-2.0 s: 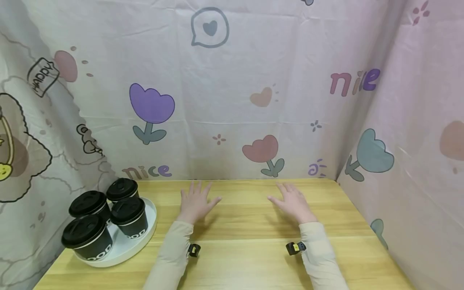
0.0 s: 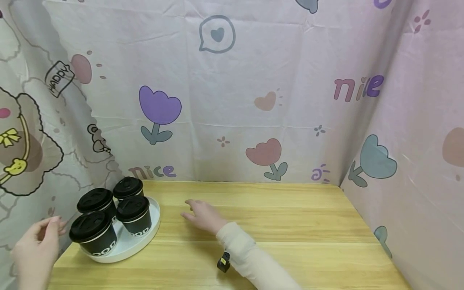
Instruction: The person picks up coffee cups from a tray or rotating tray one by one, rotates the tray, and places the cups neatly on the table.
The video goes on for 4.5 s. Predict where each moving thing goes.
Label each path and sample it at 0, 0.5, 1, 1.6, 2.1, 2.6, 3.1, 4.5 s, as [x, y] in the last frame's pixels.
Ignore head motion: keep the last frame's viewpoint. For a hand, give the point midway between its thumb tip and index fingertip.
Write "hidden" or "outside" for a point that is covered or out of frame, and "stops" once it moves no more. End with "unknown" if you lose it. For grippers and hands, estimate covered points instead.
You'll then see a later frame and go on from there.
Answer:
round white tray: [120, 233] [120, 233] [122, 232] [121, 232] [125, 231] [135, 227] [146, 224] [186, 215]
black lidded coffee cup: [135, 216] [135, 216] [135, 216] [135, 216] [139, 215] [149, 212] [159, 210] [199, 203]
black lidded coffee cup: [130, 192] [130, 192] [130, 192] [130, 192] [133, 191] [143, 189] [153, 187] [194, 180]
left hand: [43, 219] [54, 231] unknown
right hand: [177, 210] [164, 212] [151, 217] [150, 220] [153, 219] [162, 218] [172, 216] [209, 211]

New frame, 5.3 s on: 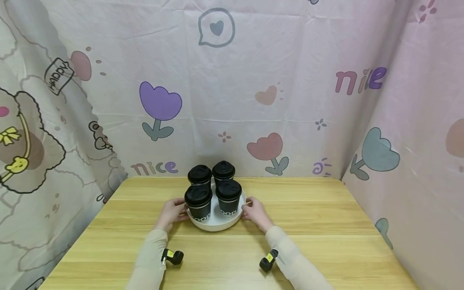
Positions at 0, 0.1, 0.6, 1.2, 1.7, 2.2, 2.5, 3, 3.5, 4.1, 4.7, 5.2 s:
round white tray: [215, 208] [219, 208] [231, 207] [240, 209] stops
black lidded coffee cup: [228, 197] [232, 198] [244, 199] [254, 201] stops
black lidded coffee cup: [224, 175] [227, 175] [240, 175] [250, 176] stops
left hand: [182, 204] [185, 203] [198, 202] [208, 201] [209, 202] [208, 202] [206, 200] [198, 195] [200, 196] [209, 198] stops
right hand: [239, 206] [242, 206] [255, 208] [264, 212] [266, 213] [265, 214] [266, 213] [272, 202] [271, 179] [258, 180] [249, 188] [246, 192]

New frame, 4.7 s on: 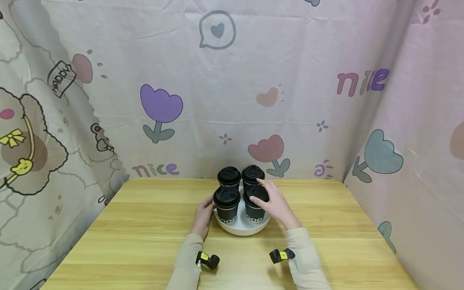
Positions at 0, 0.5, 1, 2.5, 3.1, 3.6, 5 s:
black lidded coffee cup: [256, 205] [256, 205] [255, 205] [295, 192] [302, 195] stops
right hand: [250, 190] [247, 195] [247, 195] [293, 181] [300, 185] [301, 186] [278, 176]

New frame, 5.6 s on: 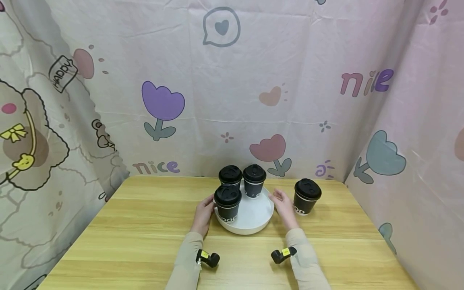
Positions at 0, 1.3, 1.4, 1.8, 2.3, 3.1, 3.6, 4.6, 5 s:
black lidded coffee cup: [254, 180] [254, 180] [254, 180] [254, 180] [254, 180] [256, 182] [260, 184] [260, 185] [263, 188]
left hand: [211, 199] [222, 176] [230, 179] [259, 199] [263, 219] [257, 227] [249, 229] [265, 228] [259, 230]

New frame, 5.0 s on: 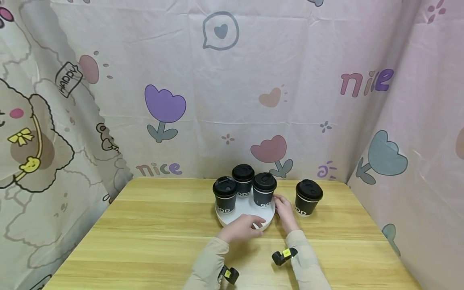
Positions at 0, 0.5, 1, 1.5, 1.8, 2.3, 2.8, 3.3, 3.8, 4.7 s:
black lidded coffee cup: [264, 189] [265, 192] [266, 194] [266, 198] [265, 202] [264, 204] [264, 204] [263, 205] [258, 206] [257, 206]
left hand: [260, 231] [258, 230] [268, 230] [260, 231] [252, 230] [245, 227] [256, 230] [252, 232] [241, 230] [218, 194]

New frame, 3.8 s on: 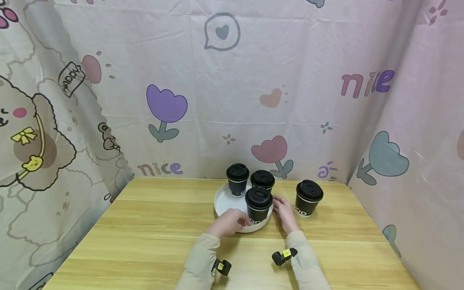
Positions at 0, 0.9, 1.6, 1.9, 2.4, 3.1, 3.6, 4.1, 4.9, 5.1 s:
left hand: [241, 230] [219, 194] [207, 196] [210, 200] stops
right hand: [269, 199] [268, 200] [269, 199] [269, 199] [273, 194] [268, 180] [251, 192] [246, 198] stops

